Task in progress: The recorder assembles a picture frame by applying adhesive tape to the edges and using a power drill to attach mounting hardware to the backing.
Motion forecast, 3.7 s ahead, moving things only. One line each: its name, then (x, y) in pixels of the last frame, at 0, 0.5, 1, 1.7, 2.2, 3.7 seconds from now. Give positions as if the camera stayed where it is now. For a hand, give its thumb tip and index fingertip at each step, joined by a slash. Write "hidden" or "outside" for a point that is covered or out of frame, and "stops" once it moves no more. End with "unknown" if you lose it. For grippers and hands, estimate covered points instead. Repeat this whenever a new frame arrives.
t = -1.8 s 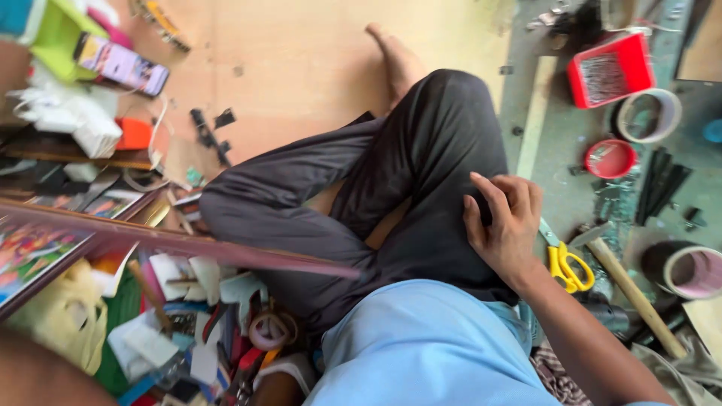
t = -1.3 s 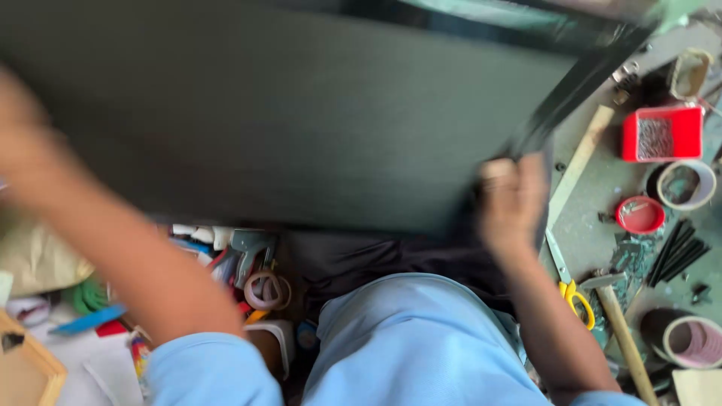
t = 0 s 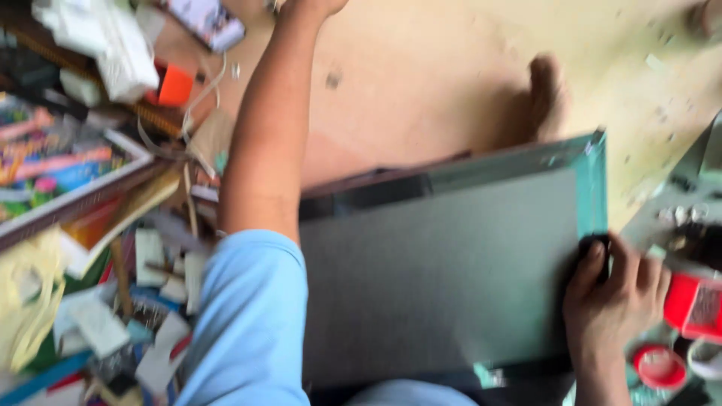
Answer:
black picture frame: (417, 276) (434, 264) (427, 285) (440, 279) (432, 273) (433, 276)
metal ring hanger: hidden hidden hidden (487, 290) (495, 316) (470, 332)
steel ruler: (617, 303) (617, 303) (617, 303) (617, 303) (617, 303) (635, 268)
right hand: (602, 255)/(606, 245) (594, 264)/(605, 250) (597, 262)/(609, 253) (610, 297)/(623, 283) (622, 369)/(627, 360) (630, 352)/(644, 341)

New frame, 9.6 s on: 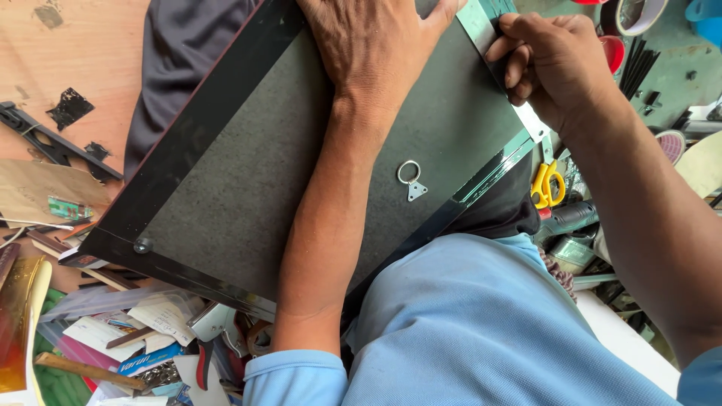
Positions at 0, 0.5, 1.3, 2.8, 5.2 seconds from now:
metal ring hanger: (412, 180) (412, 180) (412, 180) (412, 180) (381, 172)
steel ruler: (482, 36) (494, 3) outside outside hidden
right hand: (512, 18)/(499, 51) (519, 6)/(509, 45) (519, 12)/(513, 46) (530, 3)/(524, 42) (393, 182)/(396, 168)

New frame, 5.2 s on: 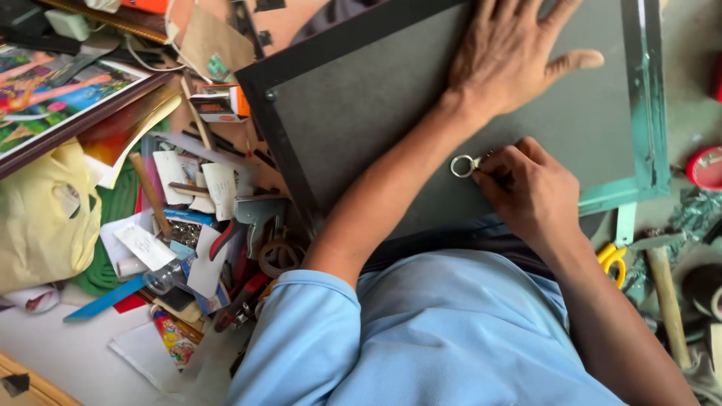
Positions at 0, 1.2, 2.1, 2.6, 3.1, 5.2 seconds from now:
metal ring hanger: (469, 166) outside (637, 157) (629, 152) (626, 96) (628, 79)
right hand: (476, 176)/(486, 167) outside (680, 170)/(689, 177) (670, 153)/(681, 146) (658, 79)/(673, 81) (663, 56)/(677, 69)

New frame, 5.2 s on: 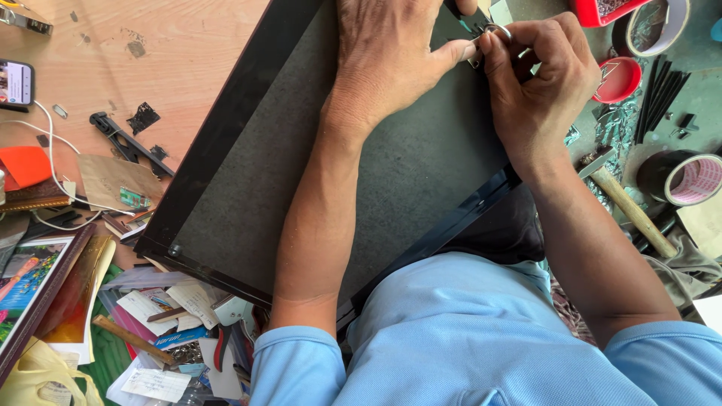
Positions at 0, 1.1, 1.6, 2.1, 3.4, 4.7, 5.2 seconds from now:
black picture frame: hidden (340, 152) (333, 158) (329, 151) (332, 149) (325, 147) (320, 142)
metal ring hanger: (487, 41) (488, 43) (484, 50) (482, 46) (477, 45) (466, 31) (460, 29)
red plastic box of screws: (609, 9) outside hidden hidden hidden hidden hidden
right hand: (487, 37)/(505, 43) (615, 8)/outside unknown

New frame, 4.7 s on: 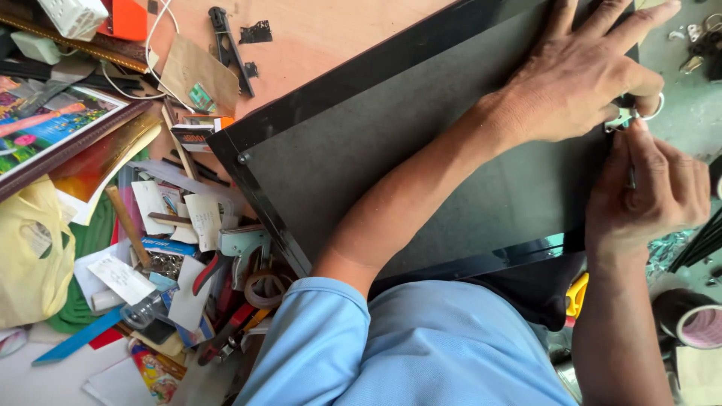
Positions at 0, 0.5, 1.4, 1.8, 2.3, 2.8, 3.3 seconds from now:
black picture frame: (434, 141) (431, 135) (444, 144) (445, 141) (451, 146) (474, 159) (455, 153)
metal ring hanger: (636, 112) (629, 107) (654, 103) (650, 105) (656, 121) (661, 125) (667, 107)
steel ruler: hidden hidden hidden hidden (631, 159) (631, 176) (642, 251)
left hand: (622, 104)/(633, 107) (627, 105)/(637, 97) (633, 114)/(618, 123) (630, 123)/(621, 123) (628, 142)/(625, 136) (625, 141)/(631, 135) (641, 111)/(617, 122)
right hand: (626, 148)/(631, 131) (627, 143)/(632, 121) (714, 197)/(703, 196) (585, 248)/(615, 238) (617, 260)/(649, 254) (636, 257)/(660, 240) (644, 292)/(673, 277)

